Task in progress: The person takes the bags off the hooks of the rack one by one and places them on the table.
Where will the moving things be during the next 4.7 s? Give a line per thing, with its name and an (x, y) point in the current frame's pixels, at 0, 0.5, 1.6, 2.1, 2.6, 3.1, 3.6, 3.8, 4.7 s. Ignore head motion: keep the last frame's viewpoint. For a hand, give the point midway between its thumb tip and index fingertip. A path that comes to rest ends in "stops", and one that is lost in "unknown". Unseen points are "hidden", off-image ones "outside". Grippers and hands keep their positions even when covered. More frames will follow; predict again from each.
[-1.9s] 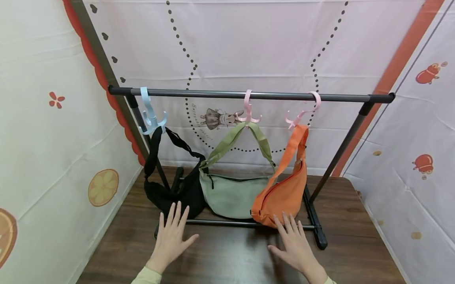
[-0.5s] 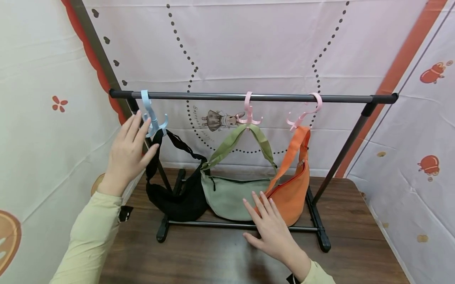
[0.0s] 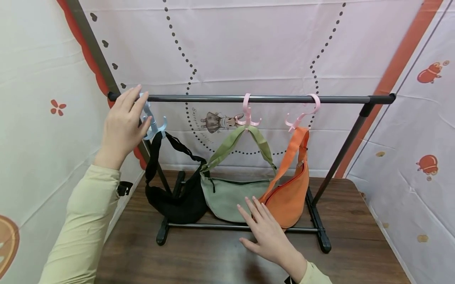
black shoulder bag: (180, 206) (180, 206) (180, 206) (180, 206) (180, 206) (176, 206) (175, 206) (174, 205) (165, 207)
left hand: (144, 103) (143, 99) (139, 100) (140, 100) (141, 100) (141, 100) (141, 100) (141, 99) (135, 93)
right hand: (235, 224) (226, 229) (188, 171) (176, 147) (167, 138) (165, 138) (167, 125) (163, 120) (153, 121)

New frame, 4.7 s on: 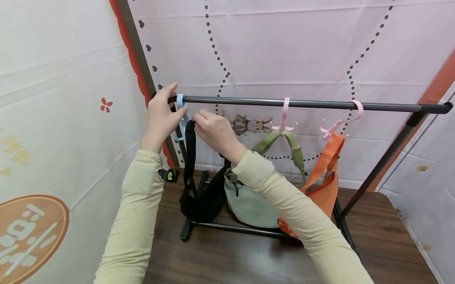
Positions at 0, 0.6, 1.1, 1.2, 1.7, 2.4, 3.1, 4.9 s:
black shoulder bag: (203, 203) (210, 209) (206, 212) (203, 213) (199, 220) (189, 236) (192, 252) (184, 247)
left hand: (177, 94) (186, 174) (190, 211) (190, 216) (176, 227) (162, 232) (159, 243) (147, 239)
right hand: (191, 121) (193, 123) (188, 126) (188, 125) (191, 122) (201, 129) (201, 155) (226, 219)

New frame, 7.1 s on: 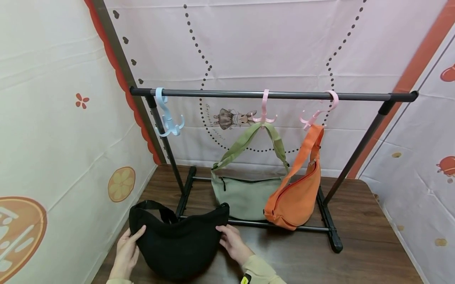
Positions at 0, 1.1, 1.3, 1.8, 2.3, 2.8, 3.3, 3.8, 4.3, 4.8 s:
black shoulder bag: (178, 246) (177, 243) (177, 244) (178, 244) (178, 245) (189, 248) stops
right hand: (213, 228) (209, 231) (209, 232) (209, 234) (211, 234) (216, 227) (219, 221) (237, 209) (241, 204) (245, 205)

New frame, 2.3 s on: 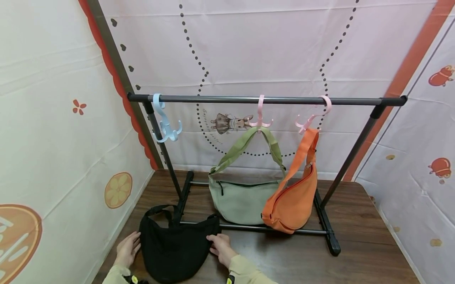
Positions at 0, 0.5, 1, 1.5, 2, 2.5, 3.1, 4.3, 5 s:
black shoulder bag: (176, 250) (191, 258) stops
left hand: (134, 234) (127, 218) (176, 192) (218, 152) (262, 106) (265, 100) (265, 101) (259, 105) (261, 103)
right hand: (209, 239) (214, 231) (217, 225) (235, 212) (238, 208) (242, 208) (245, 202) (264, 136) (268, 123)

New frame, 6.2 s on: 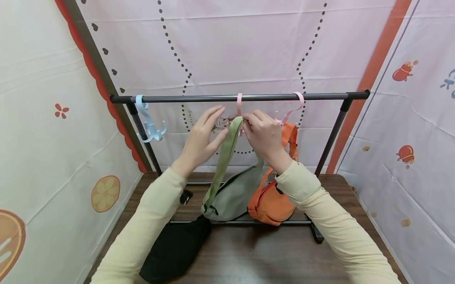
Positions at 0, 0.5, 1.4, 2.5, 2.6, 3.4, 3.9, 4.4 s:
green shoulder bag: (234, 197) (232, 196) (227, 197) (227, 206) (226, 207) (213, 212) (208, 217) (197, 213)
left hand: (224, 120) (200, 193) (192, 208) (195, 211) (193, 211) (170, 217) (166, 220) (154, 218)
right hand: (243, 117) (237, 121) (237, 124) (234, 131) (237, 129) (250, 138) (242, 157) (245, 189)

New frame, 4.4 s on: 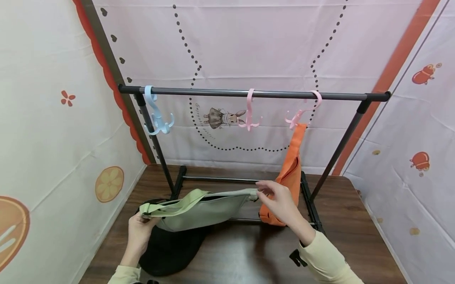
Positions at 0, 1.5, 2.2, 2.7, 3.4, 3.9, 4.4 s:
green shoulder bag: (203, 211) (194, 209) (201, 217) (212, 225) (232, 237) (232, 243) (232, 242)
right hand: (253, 189) (232, 203) (238, 215) (246, 227) (265, 244) (265, 252) (266, 252)

